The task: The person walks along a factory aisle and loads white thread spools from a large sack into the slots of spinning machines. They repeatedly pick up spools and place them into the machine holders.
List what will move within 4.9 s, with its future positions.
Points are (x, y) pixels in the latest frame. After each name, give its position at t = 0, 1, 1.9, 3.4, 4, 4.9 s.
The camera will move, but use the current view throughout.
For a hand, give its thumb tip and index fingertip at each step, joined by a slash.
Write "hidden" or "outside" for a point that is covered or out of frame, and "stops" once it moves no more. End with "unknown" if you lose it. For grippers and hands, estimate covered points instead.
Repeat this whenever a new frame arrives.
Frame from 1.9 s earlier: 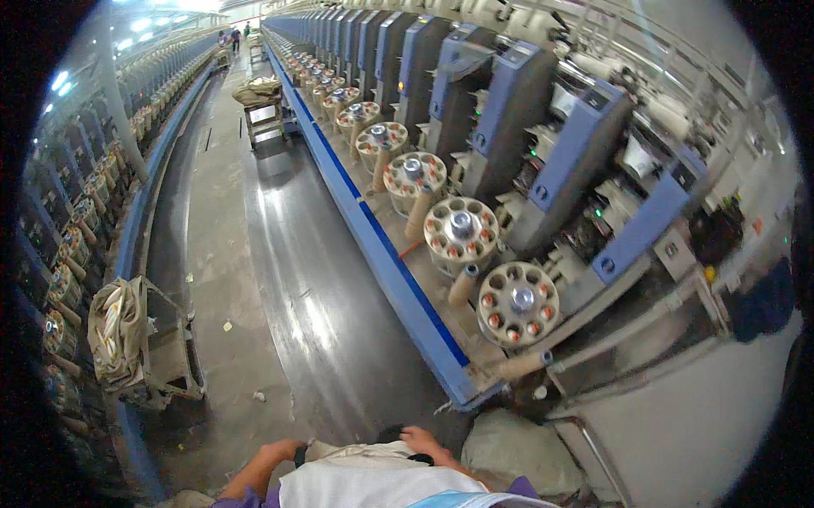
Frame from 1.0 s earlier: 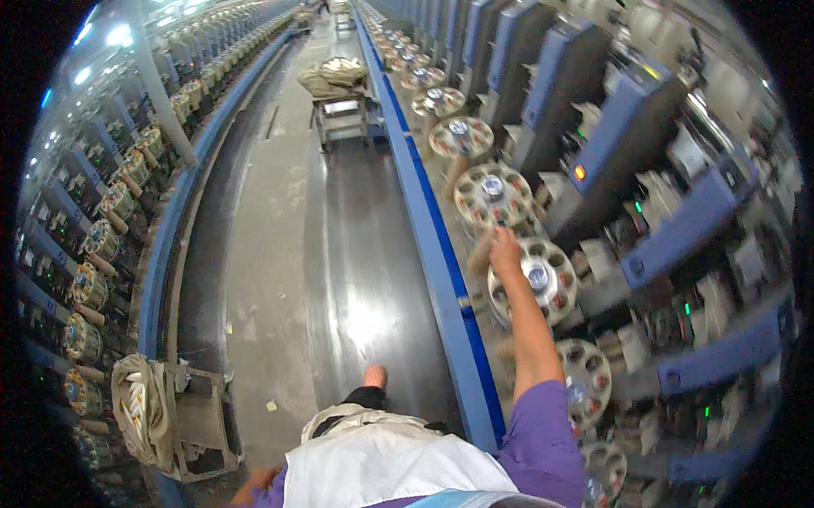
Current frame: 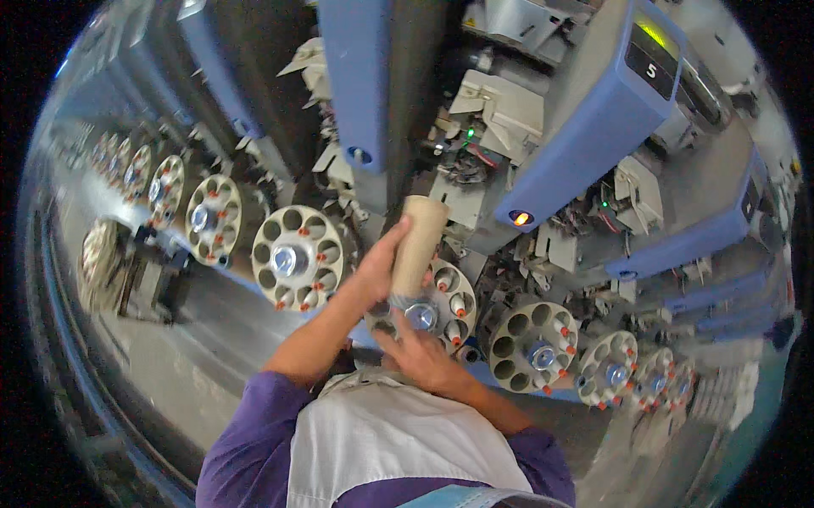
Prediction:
brown cardboard cone tube: (416, 248) (381, 214) (492, 135) outside stops
left hand: (405, 221)/(432, 234) (371, 199)/(394, 196) (486, 183)/(482, 96) outside outside outside
right hand: (396, 352)/(387, 338) (439, 202)/(408, 211) (621, 71)/(609, 117) unknown

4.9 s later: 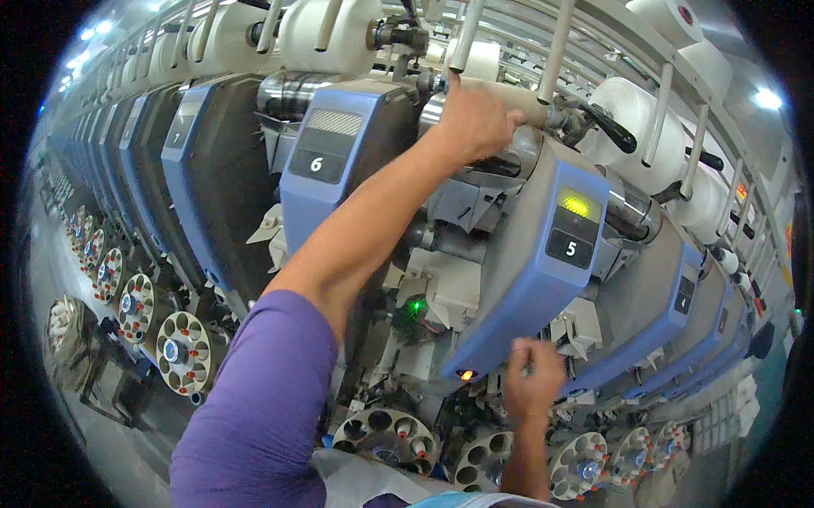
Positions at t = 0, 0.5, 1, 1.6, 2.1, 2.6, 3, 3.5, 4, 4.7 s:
left hand: (507, 124)/(484, 110) (500, 116)/(480, 81) (360, 435)/(370, 404) outside unknown
right hand: (514, 346)/(520, 342) (460, 372)/(474, 381) (481, 365)/(487, 363) (162, 486)/(152, 462) (99, 454)/(95, 443) unknown

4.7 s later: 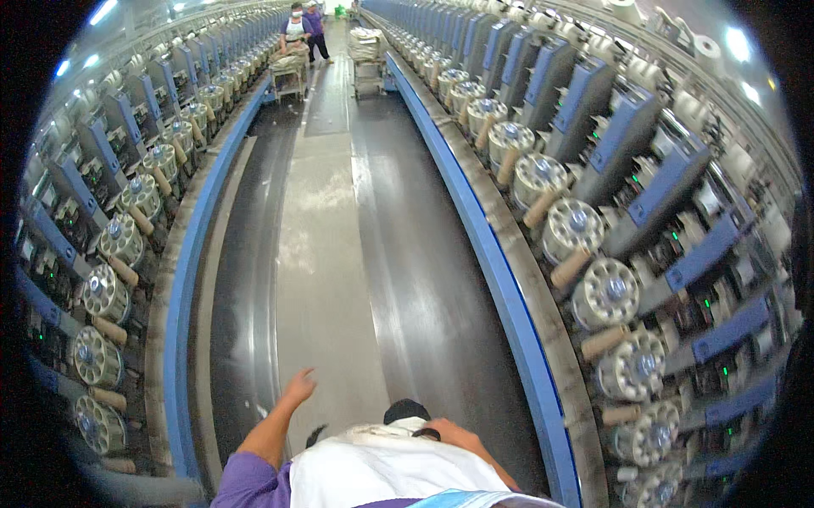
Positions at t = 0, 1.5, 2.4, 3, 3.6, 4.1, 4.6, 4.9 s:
cart with sack of blue-tipped spools: (366, 48) (366, 48) (366, 48) (359, 50) (357, 44) (355, 40) stops
left hand: (315, 383)/(313, 369) (369, 11)/(376, 12) (364, 48)/(363, 52) (341, 50)/(343, 55) (338, 44)/(339, 48) (338, 39)/(338, 42) stops
right hand: (423, 437)/(422, 433) (426, 9)/(424, 6) (377, 52)/(380, 52) (375, 45)/(377, 51) (371, 39)/(376, 46) (368, 37)/(373, 43) (364, 35)/(370, 40) (362, 35)/(368, 40)

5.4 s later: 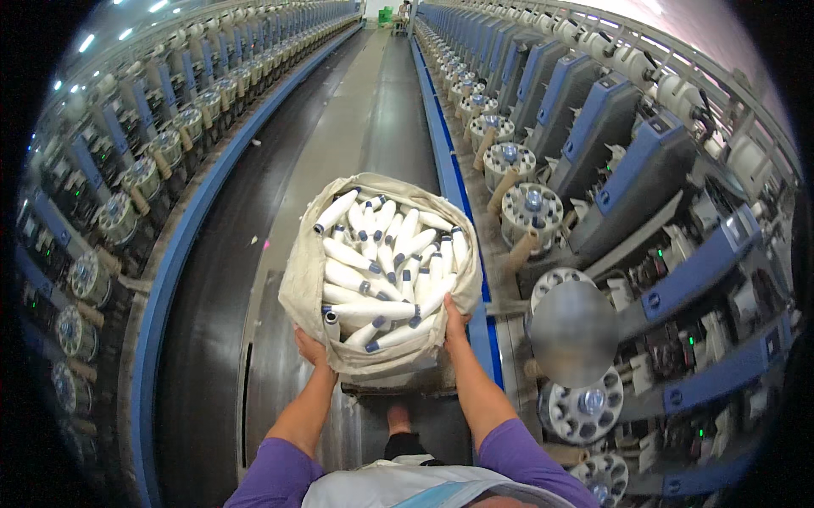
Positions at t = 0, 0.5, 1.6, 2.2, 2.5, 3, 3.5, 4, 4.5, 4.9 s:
cart with sack of blue-tipped spools: (382, 277) (377, 193) (383, 99) (380, 92) (382, 90) (383, 79) stops
bunch of white thread spools: hidden hidden (384, 75) (411, 59) (404, 64) (399, 48) (402, 54) (403, 55) (409, 57) (403, 63)
left hand: (293, 325)/(300, 322) (308, 195)/(318, 195) (375, 79)/(376, 75) (366, 70)/(366, 69) (379, 66)/(376, 65) (376, 48)/(373, 48) (403, 52)/(405, 54) (408, 58)/(412, 62) (408, 53)/(415, 59) (404, 58)/(407, 66)
right hand: (444, 297)/(467, 314) (423, 186)/(446, 202) (393, 79)/(393, 74) (412, 53)/(410, 54) (394, 64)/(393, 61) (397, 50)/(399, 50) (411, 49)/(411, 51) (417, 46)/(418, 52) (408, 53)/(410, 53) (408, 66)/(410, 68)

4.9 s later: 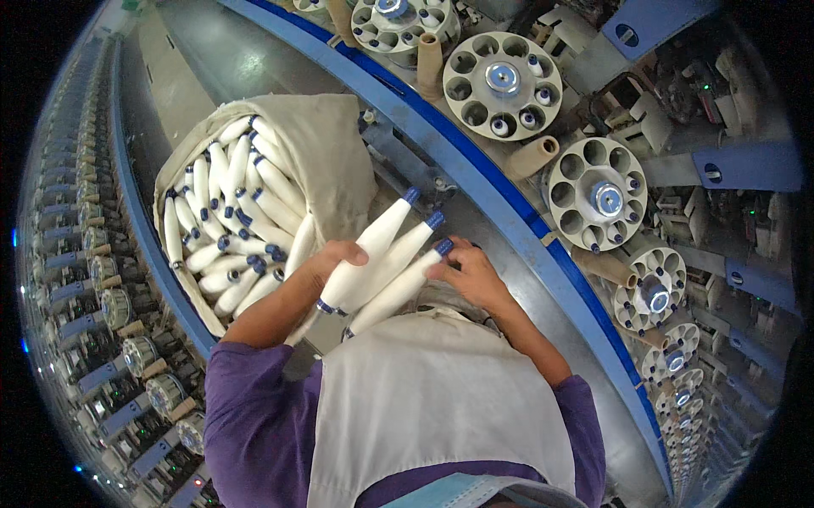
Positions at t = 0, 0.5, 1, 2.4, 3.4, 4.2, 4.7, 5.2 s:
bunch of white thread spools: (384, 264) (374, 257) (395, 278) (562, 234) hidden hidden hidden hidden
bunch of white thread spools: hidden hidden hidden hidden hidden hidden (237, 219) (308, 148)
left hand: (366, 256)/(402, 243) (357, 251)/(396, 250) (384, 282)/(415, 272) (565, 250)/(580, 215) (579, 254)/(586, 234) (257, 278)/(241, 262) (229, 311)/(219, 293) (229, 310)/(215, 290)
right hand: (430, 272)/(437, 258) (482, 215)/(475, 215) (457, 239)/(464, 234) (583, 292)/(592, 294) (607, 258)/(612, 252) (320, 215)/(315, 195) (228, 239)/(236, 208) (351, 133)/(353, 132)

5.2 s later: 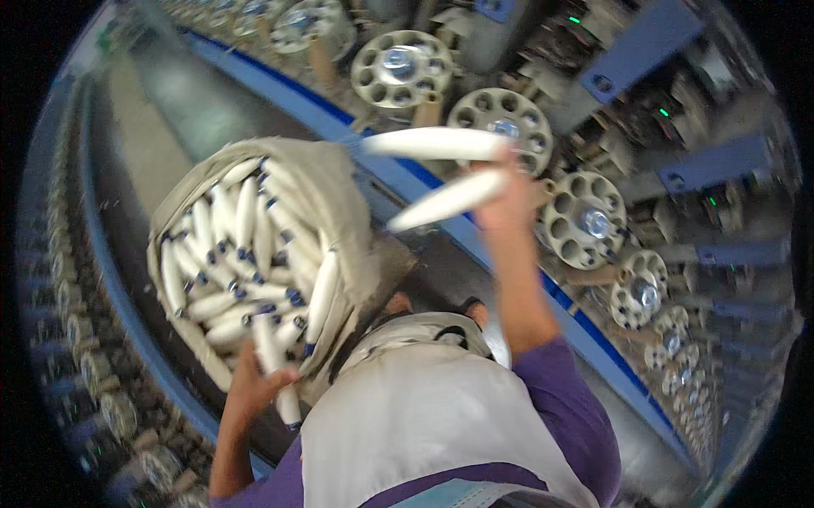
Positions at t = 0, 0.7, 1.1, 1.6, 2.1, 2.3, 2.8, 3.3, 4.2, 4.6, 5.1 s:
bunch of white thread spools: (443, 171) (481, 285) (438, 351) (464, 374) (483, 365) (488, 360) (579, 285) (600, 267) hidden hidden hidden
left hand: (291, 375)/(260, 345) (450, 311)/(482, 264) (423, 365)/(443, 335) (464, 387)/(468, 365) (487, 375)/(478, 356) (506, 354)/(487, 334) (570, 306)/(580, 263) (592, 250)/(592, 231) (617, 278)/(617, 267) (352, 254)/(349, 221) (227, 244)/(258, 226)
right hand: (493, 164)/(482, 163) (503, 331)/(497, 323) (499, 317)/(480, 290) (517, 285)/(505, 289) (587, 284)/(583, 280) (633, 262)/(634, 257) (614, 310)/(611, 311) (606, 300)/(618, 298) (615, 255)/(622, 245) (573, 206)/(571, 184) (287, 223)/(263, 231)

